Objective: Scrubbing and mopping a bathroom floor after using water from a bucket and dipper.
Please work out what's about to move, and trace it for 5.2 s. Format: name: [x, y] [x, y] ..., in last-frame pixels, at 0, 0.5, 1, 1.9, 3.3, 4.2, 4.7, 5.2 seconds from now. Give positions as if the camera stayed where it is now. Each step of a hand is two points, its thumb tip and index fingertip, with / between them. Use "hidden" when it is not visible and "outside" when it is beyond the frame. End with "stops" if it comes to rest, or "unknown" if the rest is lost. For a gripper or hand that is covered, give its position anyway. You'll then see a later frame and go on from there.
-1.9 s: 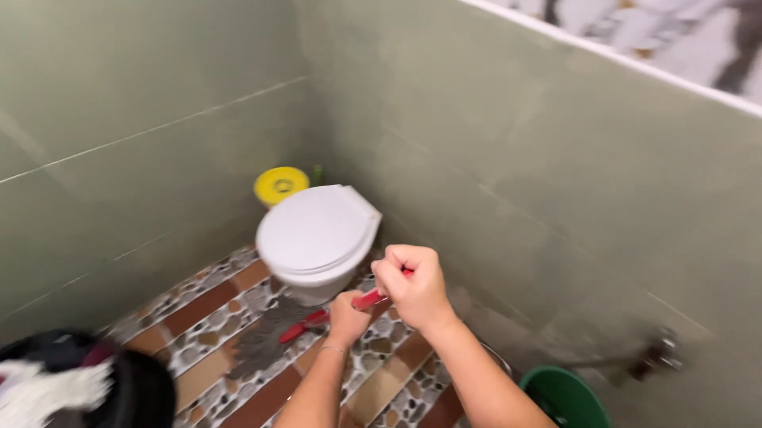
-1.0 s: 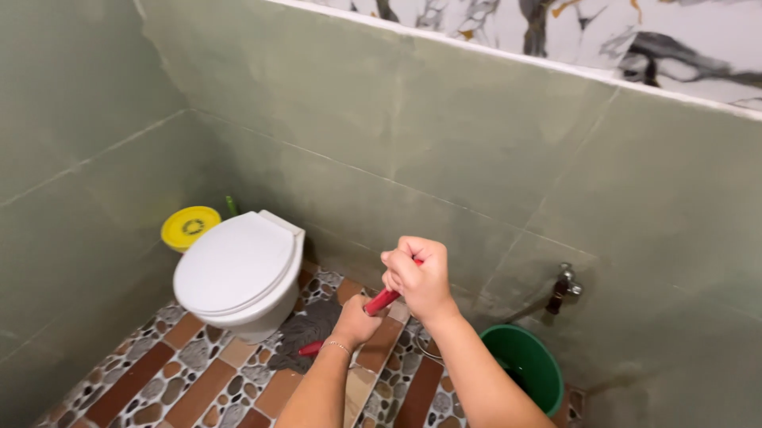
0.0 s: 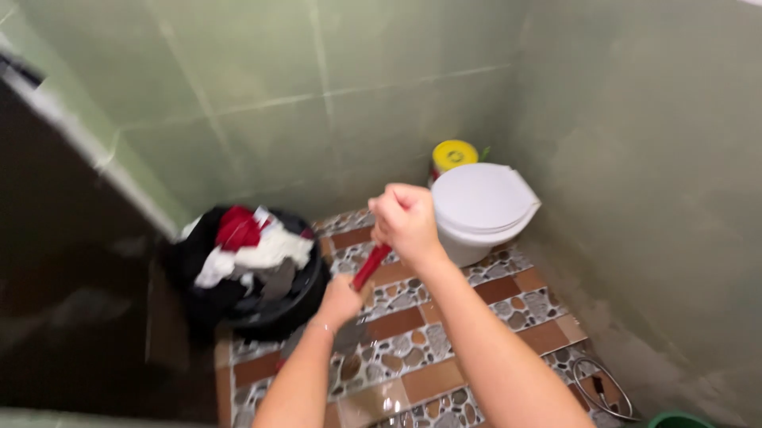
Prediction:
red-handled mop with grey head: [349, 294] [384, 293] [581, 263] [522, 251] [424, 162] [410, 112] [347, 124] [403, 124]
left hand: [372, 286]/[361, 295] [405, 271]/[396, 285] [591, 256]/[579, 264] [524, 265]/[521, 268] [436, 165]/[437, 168] [427, 143]/[420, 149] [360, 152]/[356, 160] [421, 151]/[410, 163]
right hand: [375, 198]/[396, 218] [410, 203]/[441, 217] [654, 186]/[686, 209] [575, 198]/[589, 221] [423, 105]/[438, 117] [429, 52]/[434, 61] [370, 59]/[379, 68] [427, 59]/[435, 69]

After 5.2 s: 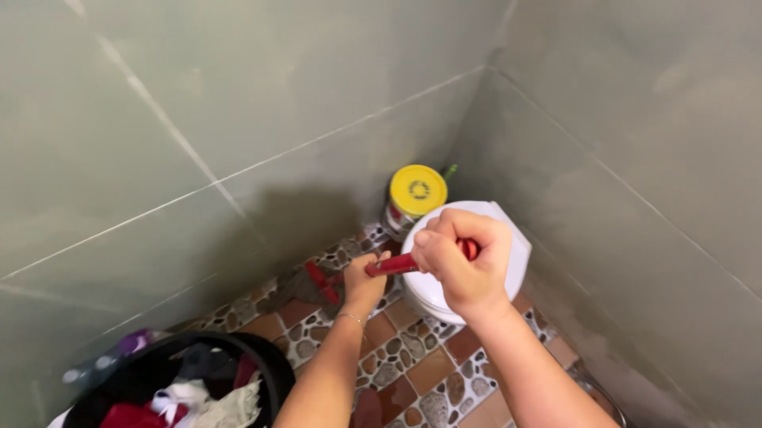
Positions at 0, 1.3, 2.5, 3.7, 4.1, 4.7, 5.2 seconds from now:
red-handled mop with grey head: [369, 271] outside outside outside outside outside outside
left hand: [390, 253]/[376, 272] [518, 388]/[514, 391] outside outside outside outside [431, 412]/outside
right hand: [425, 234]/[451, 264] outside outside outside outside outside outside

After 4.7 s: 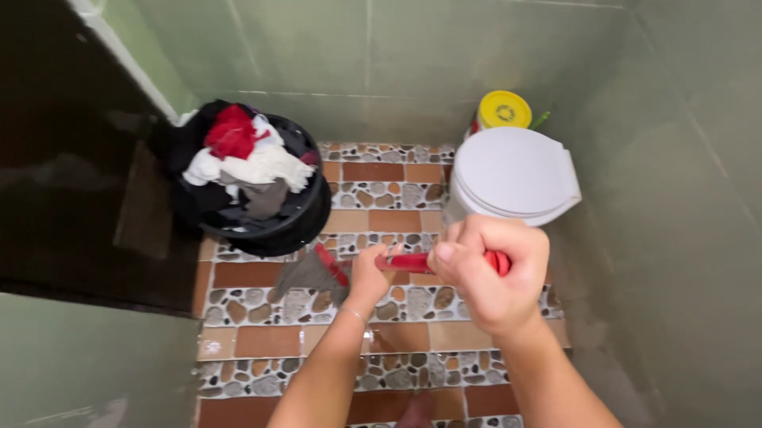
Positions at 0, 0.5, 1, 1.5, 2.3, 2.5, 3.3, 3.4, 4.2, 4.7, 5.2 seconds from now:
red-handled mop with grey head: [379, 263] [430, 202] [472, 118] [439, 99] [482, 145] [531, 188] [652, 279] [664, 269] [662, 197] [637, 243] [580, 342]
left hand: [401, 248]/[385, 266] [437, 204]/[421, 220] [488, 151]/[470, 157] [453, 133]/[440, 141] [488, 187]/[470, 194] [521, 234]/[513, 236] [612, 305]/[603, 302] [628, 300]/[619, 299] [627, 234]/[611, 228] [608, 281]/[592, 270] [558, 380]/[537, 367]
right hand: [444, 244]/[472, 278] [470, 177]/[487, 201] [487, 84]/[491, 100] [503, 48]/[504, 68] [585, 67]/[585, 92] [647, 105]/[651, 133] outside outside outside [735, 258]/[720, 258] [712, 411]/[680, 425]

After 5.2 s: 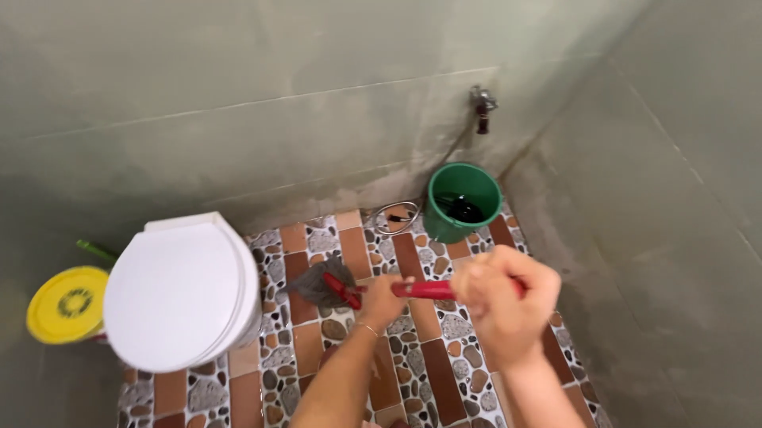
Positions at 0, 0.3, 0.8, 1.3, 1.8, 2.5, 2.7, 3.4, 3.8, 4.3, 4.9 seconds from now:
red-handled mop with grey head: [392, 290] [359, 240] [300, 173] [313, 169] [356, 230] [376, 238] [361, 202] [357, 209] [314, 304] [376, 311] [247, 337]
left hand: [413, 278]/[403, 292] [376, 241]/[366, 247] [335, 198]/[328, 203] [341, 194]/[341, 193] [374, 238]/[358, 245] [395, 239]/[381, 252] [382, 213]/[368, 220] [382, 225]/[378, 223] [334, 296]/[330, 298] [386, 296]/[387, 297] [289, 334]/[287, 328]
right hand: [474, 267]/[492, 296] [396, 241]/[407, 263] [276, 126]/[294, 139] [307, 105]/[319, 120] [389, 219]/[402, 235] [408, 227]/[424, 247] [378, 189]/[392, 205] [416, 147]/[425, 172] [351, 240]/[366, 261] [451, 262]/[466, 293] [300, 254]/[309, 279]

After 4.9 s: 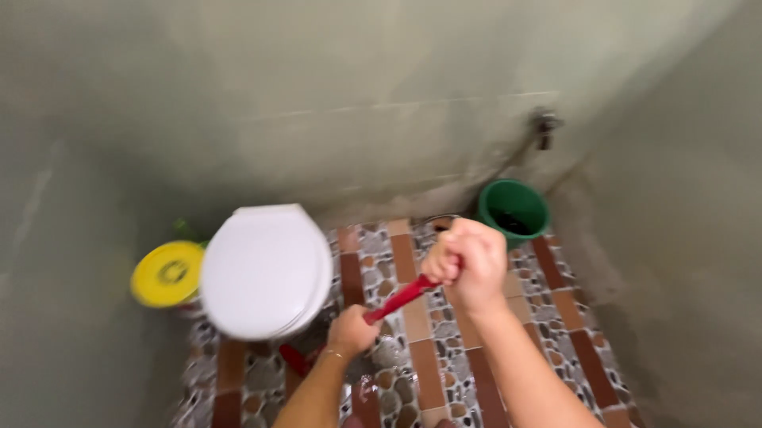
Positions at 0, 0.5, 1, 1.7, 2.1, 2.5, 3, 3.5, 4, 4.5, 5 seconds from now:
red-handled mop with grey head: [363, 321] outside [290, 427] [465, 398] outside outside outside [524, 395] [445, 284] [454, 227] [555, 308]
left hand: [377, 327]/[373, 322] [234, 403]/[235, 406] [310, 388]/[304, 405] [457, 364]/[454, 363] [354, 418]/[349, 411] outside [396, 396]/[394, 406] [497, 365]/[503, 366] [443, 280]/[434, 288] [453, 243]/[448, 248] [531, 314]/[526, 317]
right hand: [455, 241]/[462, 262] [218, 343]/[232, 358] [335, 373]/[355, 393] [598, 362]/[617, 386] outside outside outside [667, 416]/outside [516, 282]/[532, 300] [524, 205]/[536, 223] [729, 298]/[741, 322]

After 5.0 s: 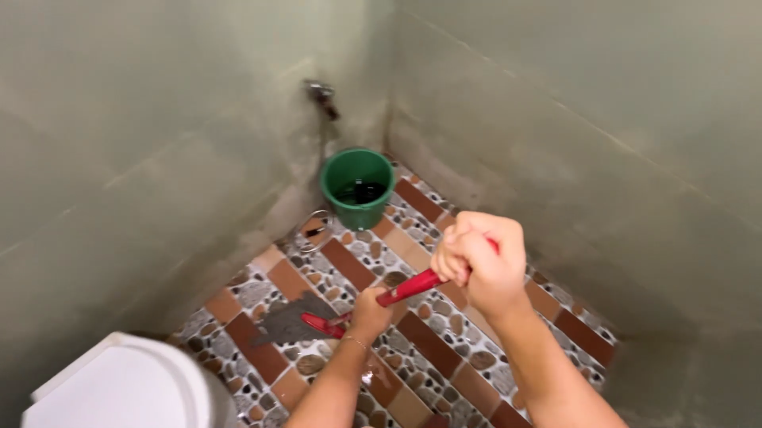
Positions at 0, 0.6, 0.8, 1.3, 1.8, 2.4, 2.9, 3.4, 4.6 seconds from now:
red-handled mop with grey head: [377, 302] [598, 344] [608, 331] [482, 249] [520, 264] [681, 400] outside [646, 290] [730, 288]
left hand: [392, 297]/[390, 302] [587, 341]/[578, 343] [595, 337]/[582, 335] [477, 270]/[473, 268] [514, 285]/[513, 285] [632, 417]/[627, 412] outside/[669, 422] [621, 313]/[604, 308] [701, 309]/[687, 305]
right hand: [454, 241]/[469, 262] [728, 311]/[754, 349] outside [602, 226]/[604, 247] [633, 242]/[628, 255] outside outside outside outside

